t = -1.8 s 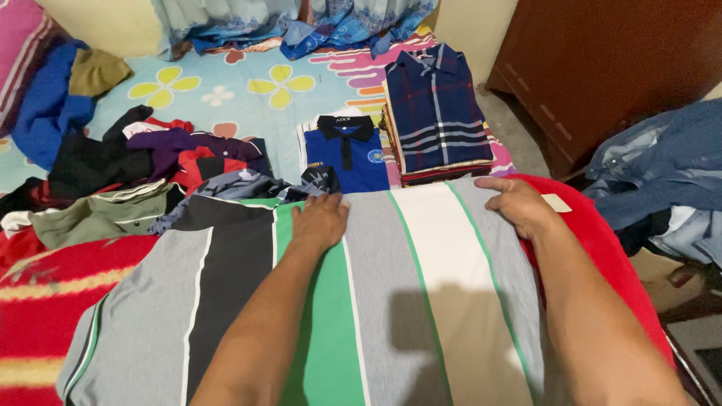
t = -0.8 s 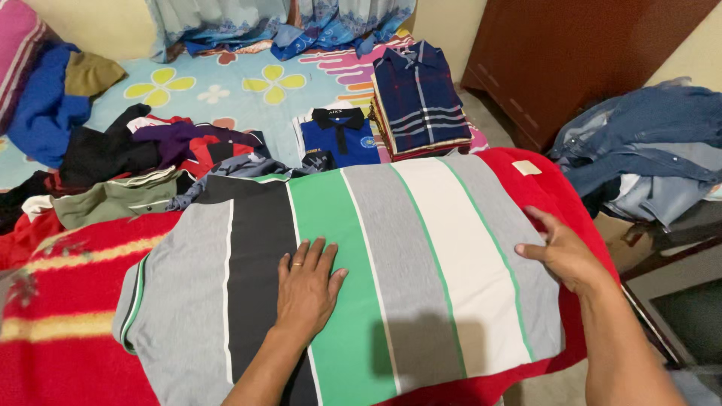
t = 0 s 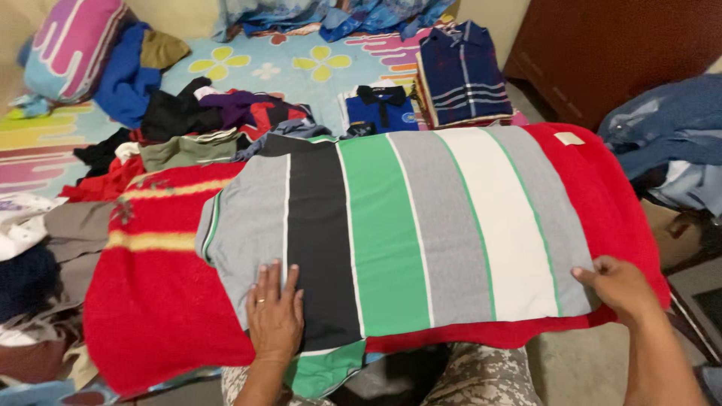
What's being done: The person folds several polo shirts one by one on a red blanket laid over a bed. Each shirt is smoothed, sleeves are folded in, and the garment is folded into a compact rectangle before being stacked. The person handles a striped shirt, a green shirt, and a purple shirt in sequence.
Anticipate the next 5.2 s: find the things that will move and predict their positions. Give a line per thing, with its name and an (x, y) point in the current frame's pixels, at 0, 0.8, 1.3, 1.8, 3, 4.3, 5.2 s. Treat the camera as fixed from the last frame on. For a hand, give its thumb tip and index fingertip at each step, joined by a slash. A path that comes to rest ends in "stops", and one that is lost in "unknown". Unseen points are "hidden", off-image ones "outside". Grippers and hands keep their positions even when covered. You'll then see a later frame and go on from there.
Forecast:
grey, green, black and white striped polo shirt: (389, 237) (397, 238) (400, 239) (383, 204) (382, 202) (392, 196) (387, 195)
left hand: (300, 292)/(292, 266) (298, 374)/(298, 361) (280, 383)/(278, 358) (234, 198)/(256, 198) (267, 255)/(262, 248) (282, 216)/(272, 207) (306, 221)/(301, 201)
right hand: (574, 271)/(590, 278) (595, 295)/(604, 291) (605, 293)/(611, 262) (576, 186)/(558, 189) (554, 208)/(572, 207) (338, 197)/(343, 178) (324, 179)/(317, 162)

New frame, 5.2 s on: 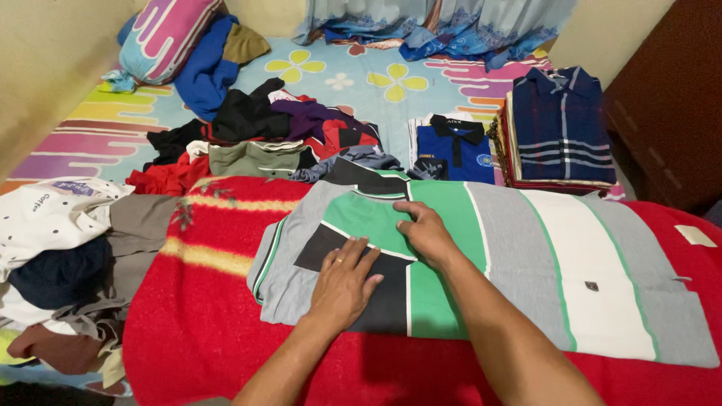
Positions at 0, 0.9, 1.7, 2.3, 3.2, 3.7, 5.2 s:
left hand: (372, 271)/(371, 249) (274, 304)/(267, 294) (322, 282)/(316, 272) (377, 311)/(369, 286) (418, 258)/(406, 254) (475, 309)/(477, 272) (326, 294)/(296, 252)
right hand: (396, 221)/(391, 200) (388, 318)/(396, 271) (392, 325)/(379, 309) (411, 328)/(416, 291) (637, 281)/(641, 275) (620, 269)/(643, 244) (639, 295)/(647, 258)

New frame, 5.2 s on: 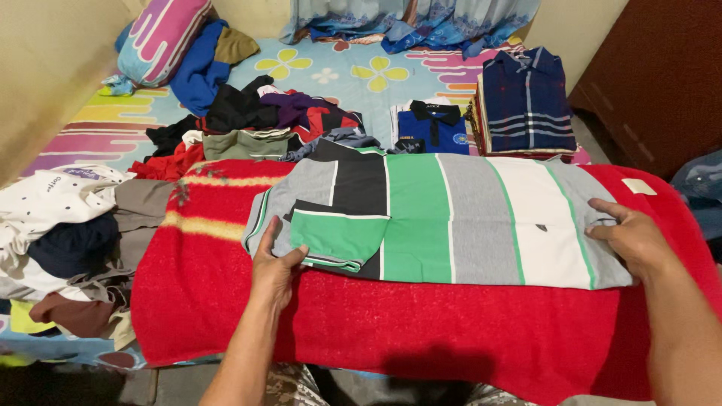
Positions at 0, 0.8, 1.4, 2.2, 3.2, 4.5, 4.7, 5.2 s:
grey, green, black and white striped polo shirt: (434, 220) (434, 243) (427, 269) (417, 261) (422, 265) (432, 291) (428, 291) (426, 290)
left hand: (307, 252)/(280, 219) (276, 285)/(243, 248) (286, 347)/(256, 308) (333, 255)/(319, 229) (322, 175)/(311, 178) (281, 261)/(279, 261) (286, 258)/(278, 262) (279, 273)/(279, 272)
right hand: (585, 235)/(591, 204) (614, 257)/(618, 227) (609, 304)/(611, 273) (565, 240)/(590, 217) (563, 186)/(573, 176) (625, 274)/(623, 259) (632, 262)/(618, 245) (621, 266)/(623, 251)

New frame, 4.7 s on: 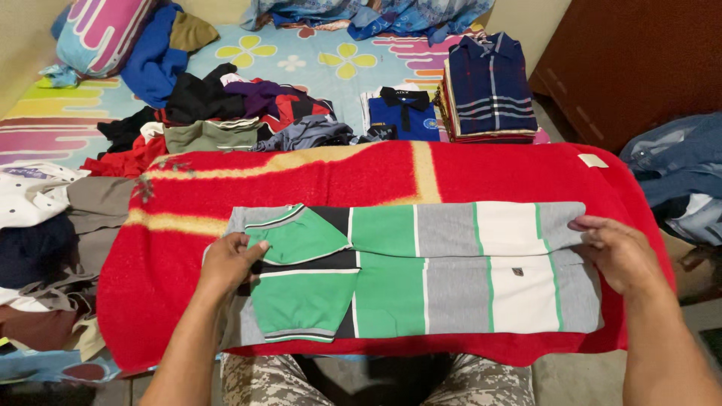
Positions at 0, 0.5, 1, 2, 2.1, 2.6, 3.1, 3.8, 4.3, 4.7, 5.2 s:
left hand: (264, 246)/(256, 250) (258, 262)/(257, 260) (277, 215)/(265, 212) (261, 262)/(234, 242) (261, 267)/(228, 242) (265, 297)/(242, 268) (273, 315)/(268, 295) (253, 254)/(255, 249) (261, 237)/(264, 239) (257, 243)/(252, 250) (248, 245)/(241, 255)
right hand: (589, 232)/(577, 218) (580, 237)/(581, 223) (560, 218)/(557, 204) (356, 242)/(355, 216) (325, 252)/(330, 215) (331, 276)/(329, 267) (339, 303)/(331, 301) (328, 243)/(331, 234) (302, 234)/(303, 218) (320, 235)/(323, 220) (338, 260)/(313, 242)

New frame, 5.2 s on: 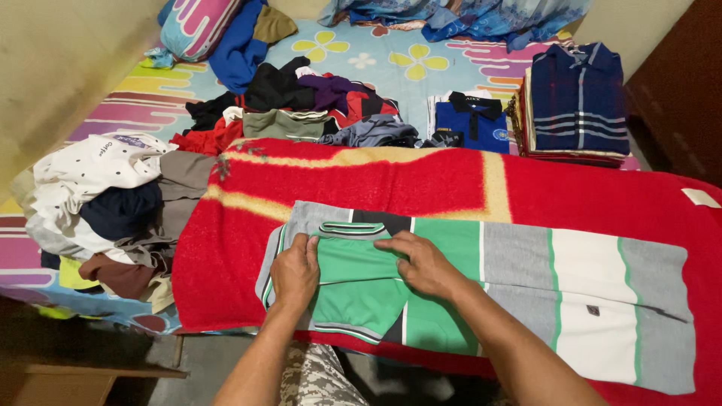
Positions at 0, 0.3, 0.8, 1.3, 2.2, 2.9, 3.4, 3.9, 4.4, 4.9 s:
grey, green, black and white striped polo shirt: (468, 289) (468, 287) (468, 288) (468, 287) (466, 287) (473, 287) (446, 276) (453, 279) (473, 278) (494, 289)
left hand: (315, 236)/(307, 245) (334, 233)/(325, 215) (331, 224)/(323, 218) (329, 210)/(324, 206) (327, 233)/(327, 209) (447, 281)/(444, 246) unknown
right hand: (401, 264)/(378, 243) (382, 242)/(371, 218) (377, 225)/(386, 222) (384, 232)/(387, 211) (391, 253)/(385, 223) (503, 262)/(519, 233) (641, 280)/(693, 260) (659, 295)/(651, 269) (710, 301)/(710, 267) outside

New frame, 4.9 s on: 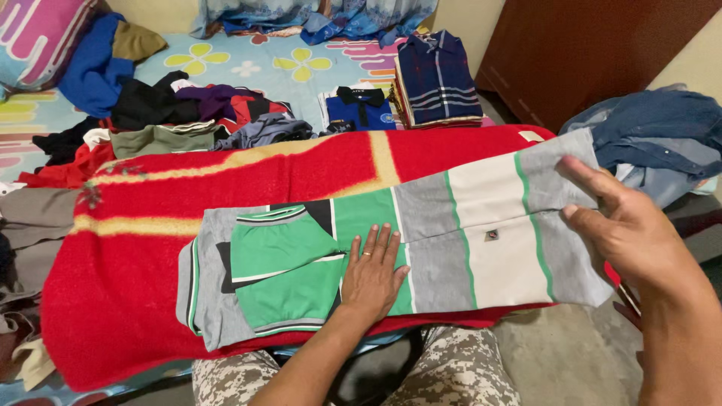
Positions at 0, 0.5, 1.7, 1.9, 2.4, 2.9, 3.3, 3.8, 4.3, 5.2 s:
grey, green, black and white striped polo shirt: (395, 248) (297, 271) (288, 272) (291, 273) (296, 268) (293, 269) (291, 271) (287, 276) (335, 228) (352, 265)
left hand: (407, 268)/(395, 233) (284, 229)/(314, 215) (209, 255)/(196, 229) (266, 258)/(257, 231) (362, 280)/(358, 248) (316, 298)/(300, 269) (267, 269)/(250, 264) (248, 277)/(270, 263) (306, 198)/(334, 190) (296, 250)/(306, 247)
right hand: (564, 214)/(562, 167) (327, 241)/(317, 181) (352, 264)/(364, 226) (353, 242)/(359, 212) (366, 202)/(368, 194) (371, 207)/(373, 217) (341, 266)/(339, 258) (310, 343)/(298, 326) (388, 238)/(373, 205) (399, 268)/(415, 232)

